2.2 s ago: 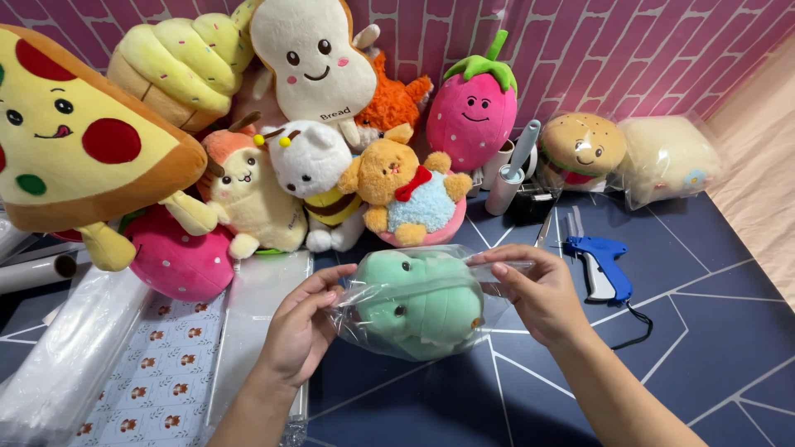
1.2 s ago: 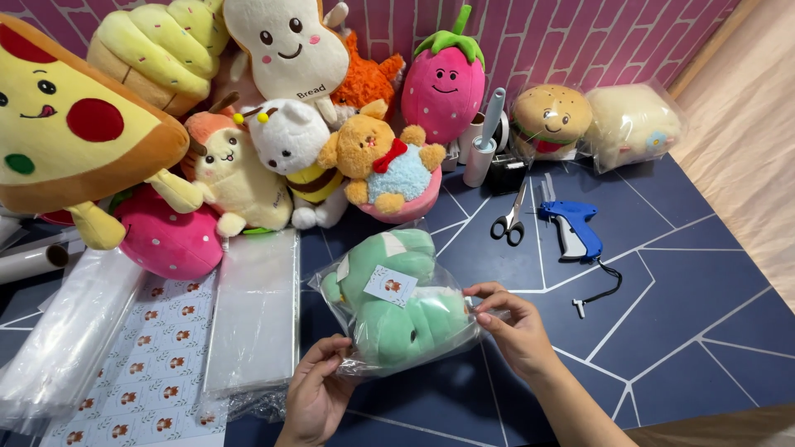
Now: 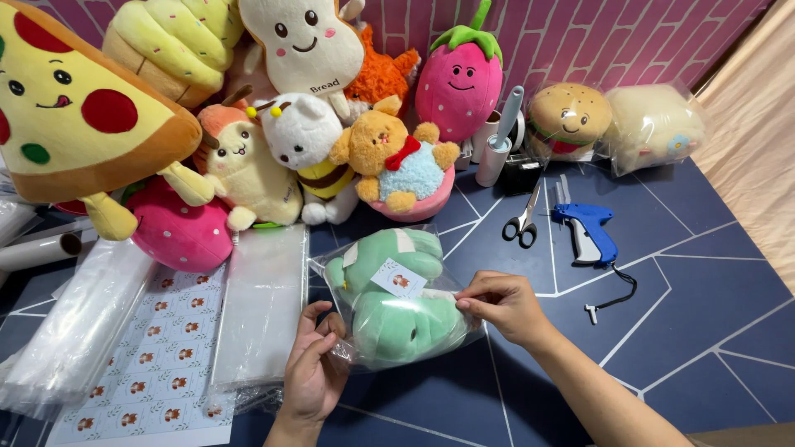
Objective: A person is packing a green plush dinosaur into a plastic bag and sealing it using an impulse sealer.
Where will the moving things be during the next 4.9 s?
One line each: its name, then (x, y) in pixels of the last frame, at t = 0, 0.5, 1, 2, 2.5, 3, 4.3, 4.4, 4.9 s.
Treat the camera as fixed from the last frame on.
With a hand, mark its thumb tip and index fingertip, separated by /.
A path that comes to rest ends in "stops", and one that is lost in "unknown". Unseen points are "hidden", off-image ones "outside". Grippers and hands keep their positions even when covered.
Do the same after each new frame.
green plush dinosaur in a clear plastic bag: (397, 298) (405, 301) (412, 292) (426, 267) (427, 267) (425, 267) (426, 268) (427, 268) (443, 267)
piece of clear tape: hidden hidden hidden (521, 161) (528, 167) (531, 168) (506, 218) (496, 227) hidden
left hand: (334, 336)/(329, 308) (338, 334)/(332, 305) (369, 332)/(368, 313) (356, 297)/(352, 277) (359, 297)/(353, 280) (357, 296)/(350, 279) (342, 278)/(336, 264) (352, 278)/(347, 266) (379, 274)/(372, 265)
right hand: (459, 305)/(456, 299) (467, 275)/(474, 277) (488, 281)/(482, 273) (529, 156)/(528, 166) (543, 167)/(538, 169) (533, 172)/(532, 180) (527, 228)/(519, 229) (518, 234)/(507, 234) (501, 228)/(485, 204)

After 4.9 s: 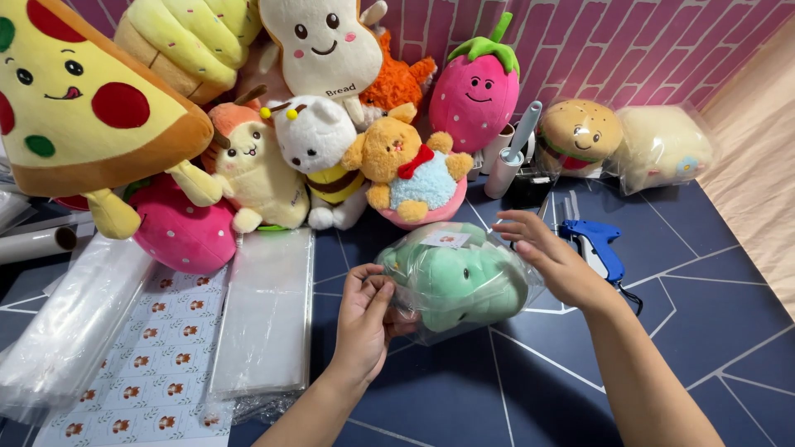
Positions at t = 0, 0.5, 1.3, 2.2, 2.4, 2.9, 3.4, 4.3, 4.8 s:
green plush dinosaur in a clear plastic bag: (455, 279) (466, 265) (451, 275) (449, 282) (447, 277) (450, 276) (450, 276) (442, 273) (446, 298)
left hand: (389, 283)/(382, 274) (421, 267)/(389, 248) (414, 277)/(395, 248) (450, 284)/(414, 234) (451, 282)/(406, 242) (458, 281)/(407, 242) (460, 285)/(404, 242) (434, 273)/(383, 241) (388, 263)/(405, 275)
right hand: (518, 243)/(499, 218) (540, 236)/(501, 218) (540, 258)/(535, 255) (515, 296)/(506, 294) (502, 296)/(494, 290) (485, 284)/(473, 281) (477, 280)/(477, 275) (565, 243)/(544, 241) (481, 297)/(470, 278)

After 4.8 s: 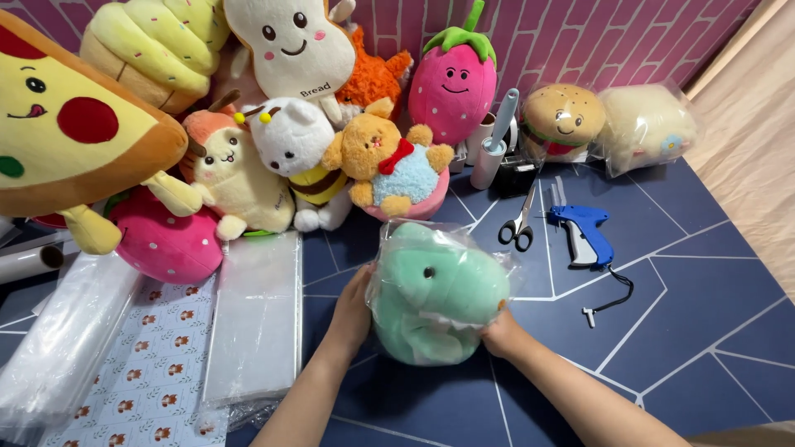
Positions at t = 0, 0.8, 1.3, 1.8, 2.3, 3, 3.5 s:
green plush dinosaur in a clear plastic bag: (434, 294) (417, 294) (423, 288) (427, 288) (425, 303) (415, 285) (412, 285)
left hand: (372, 263)/(391, 273) (362, 295)/(375, 268) (370, 300)/(383, 285) (434, 351)/(390, 274) (393, 333)/(388, 264) (358, 298)/(360, 278) (337, 291)/(348, 277)
right hand: (469, 291)/(458, 272) (469, 296)/(467, 264) (475, 290)/(462, 256) (466, 288)/(447, 266) (479, 292)/(483, 245) (450, 304)/(451, 263) (451, 300)/(454, 258)

